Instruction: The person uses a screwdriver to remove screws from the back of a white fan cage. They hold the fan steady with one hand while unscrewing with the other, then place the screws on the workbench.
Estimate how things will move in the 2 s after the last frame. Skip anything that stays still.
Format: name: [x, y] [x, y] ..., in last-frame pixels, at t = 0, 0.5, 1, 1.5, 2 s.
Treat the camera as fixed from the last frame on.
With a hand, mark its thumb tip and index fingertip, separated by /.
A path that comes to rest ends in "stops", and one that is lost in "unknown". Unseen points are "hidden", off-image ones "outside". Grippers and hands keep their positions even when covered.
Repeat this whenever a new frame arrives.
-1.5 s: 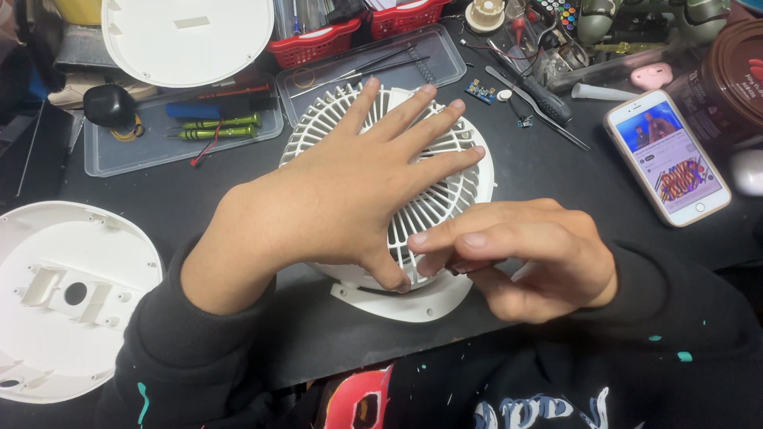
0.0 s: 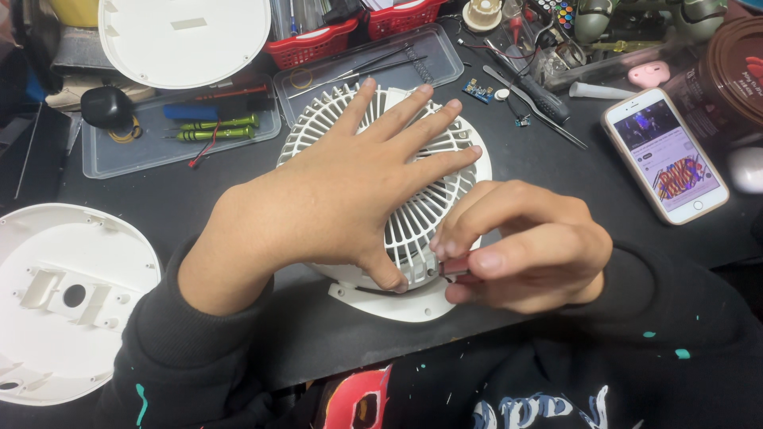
red-handled screwdriver: [459, 268] [460, 263] [473, 248] [474, 256] [461, 260]
right hand: [446, 292]/[481, 263] [460, 298]/[482, 252] [484, 253]/[495, 219] [448, 290]/[509, 226] [472, 296]/[485, 254]

